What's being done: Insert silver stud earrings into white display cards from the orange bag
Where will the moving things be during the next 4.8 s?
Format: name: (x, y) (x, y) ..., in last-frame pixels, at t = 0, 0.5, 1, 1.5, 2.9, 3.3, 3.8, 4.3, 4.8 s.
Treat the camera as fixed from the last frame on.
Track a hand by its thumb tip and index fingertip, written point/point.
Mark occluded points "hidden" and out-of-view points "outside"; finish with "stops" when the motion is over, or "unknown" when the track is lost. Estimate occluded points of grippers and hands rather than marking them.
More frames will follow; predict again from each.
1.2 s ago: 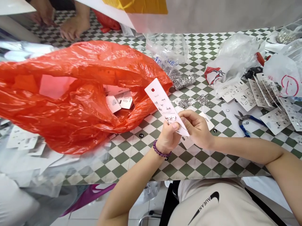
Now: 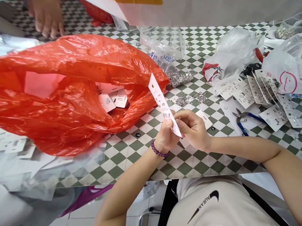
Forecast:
white earring display card: (165, 105) (167, 109) (171, 97) (169, 98) (156, 92) (150, 101) (149, 111) (157, 111) (157, 112)
left hand: (172, 120)/(175, 123) (176, 123)/(176, 122) (174, 107)/(170, 101) (171, 107)/(171, 104) (164, 102)/(165, 99) (170, 108)/(171, 106) (171, 114)/(167, 115) stops
right hand: (174, 123)/(172, 121) (177, 126)/(178, 125) (181, 105)/(179, 107) (184, 112)/(179, 112) (213, 101)/(212, 102) (194, 106)/(194, 108) (173, 115)/(175, 117) stops

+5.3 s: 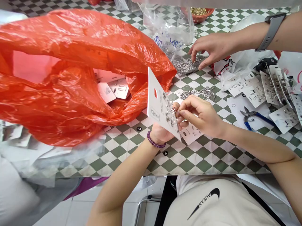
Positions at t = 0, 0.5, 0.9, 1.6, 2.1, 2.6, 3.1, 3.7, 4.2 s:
white earring display card: (163, 105) (175, 105) (175, 109) (163, 89) (157, 87) (151, 83) (154, 85) (158, 88) (163, 94)
left hand: (177, 105)/(171, 110) (180, 113)/(177, 112) (180, 112)/(176, 111) (175, 102)/(172, 98) (170, 99)/(167, 96) (165, 96)/(164, 94) (167, 97)/(165, 95) (169, 98)/(168, 97) (175, 102)/(172, 102)
right hand: (180, 111)/(180, 114) (181, 112)/(181, 116) (179, 113)/(182, 116) (206, 89)/(204, 93) unknown

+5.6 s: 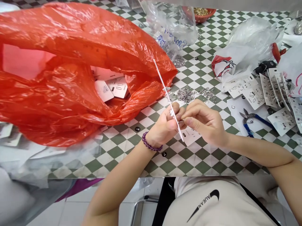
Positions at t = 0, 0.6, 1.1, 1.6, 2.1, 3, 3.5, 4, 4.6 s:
white earring display card: (170, 102) (172, 99) (174, 99) (176, 100) (191, 86) (296, 95) (296, 95) (296, 95) hidden
white earring display card: (191, 135) (191, 135) (191, 135) (191, 135) (191, 135) (205, 131) (205, 125) (236, 110) (284, 87)
left hand: (178, 121)/(172, 117) (182, 118)/(173, 116) (183, 118)/(175, 120) (185, 118)/(177, 114) (185, 112)/(185, 103) (198, 127)/(199, 122) (192, 131)/(197, 138) (191, 123)/(196, 126) (140, 94)/(143, 84)
right hand: (184, 121)/(182, 122) (184, 120)/(184, 123) (183, 119)/(183, 120) (182, 121)/(182, 122) (208, 101)/(201, 95) (218, 122)/(213, 110) (219, 144)/(218, 158) (261, 124)/(255, 133) (275, 100)/(276, 95)

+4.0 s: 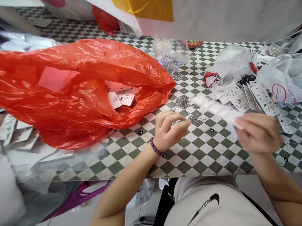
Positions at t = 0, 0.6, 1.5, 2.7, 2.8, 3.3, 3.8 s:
white earring display card: (218, 110) (259, 93) (273, 100) stops
left hand: (186, 123)/(190, 125) (145, 101)/(148, 93) (136, 87)/(128, 81) (193, 123)/(207, 119) (193, 126)/(206, 120) (175, 109)/(179, 107) (118, 84)/(123, 76)
right hand: (240, 121)/(236, 128) (256, 104)/(257, 101) (245, 107)/(243, 105) (214, 115)/(209, 107) (213, 116)/(209, 108) outside (280, 109)/(281, 103)

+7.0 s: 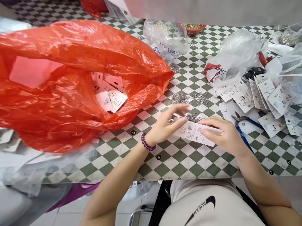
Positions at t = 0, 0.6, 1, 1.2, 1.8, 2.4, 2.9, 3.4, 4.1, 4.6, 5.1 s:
white earring display card: (196, 132) (201, 128) (154, 78) (153, 77) (157, 82) (164, 86) (178, 90) (181, 92) (171, 86) (157, 79) (159, 81)
left hand: (187, 118)/(189, 110) (191, 131)/(188, 129) (158, 94)/(156, 91) (157, 93)/(154, 91) (160, 93)/(156, 92) (168, 99)/(162, 96) (179, 108)/(175, 103) (179, 111)/(177, 105) (168, 100)/(168, 97) (160, 97)/(161, 94) (160, 96)/(159, 93)
right hand: (202, 130)/(196, 124) (213, 116)/(210, 108) (197, 100)/(193, 101) (192, 98)/(189, 99) (197, 97)/(194, 96) (194, 96)/(194, 99) (178, 104)/(178, 108) (175, 104)/(178, 107) (207, 104)/(205, 111) (188, 110)/(187, 113) (185, 106)/(184, 109)

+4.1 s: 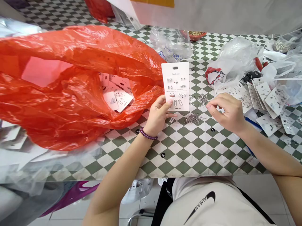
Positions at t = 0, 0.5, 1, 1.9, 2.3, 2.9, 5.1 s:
white earring display card: (176, 87) (164, 80) (166, 82) (167, 96) (176, 120) (185, 126) (204, 108)
left hand: (173, 100)/(172, 97) (166, 97)/(166, 94) (166, 96)/(165, 94) (174, 112)/(173, 110) (175, 131)/(181, 129) (188, 130)/(185, 135) (190, 118)/(193, 114)
right hand: (210, 103)/(208, 111) (190, 110)/(190, 113) (188, 107)/(186, 109) (195, 108)/(196, 111) (189, 127)/(189, 128) (189, 128)/(191, 131) (200, 120)/(197, 114)

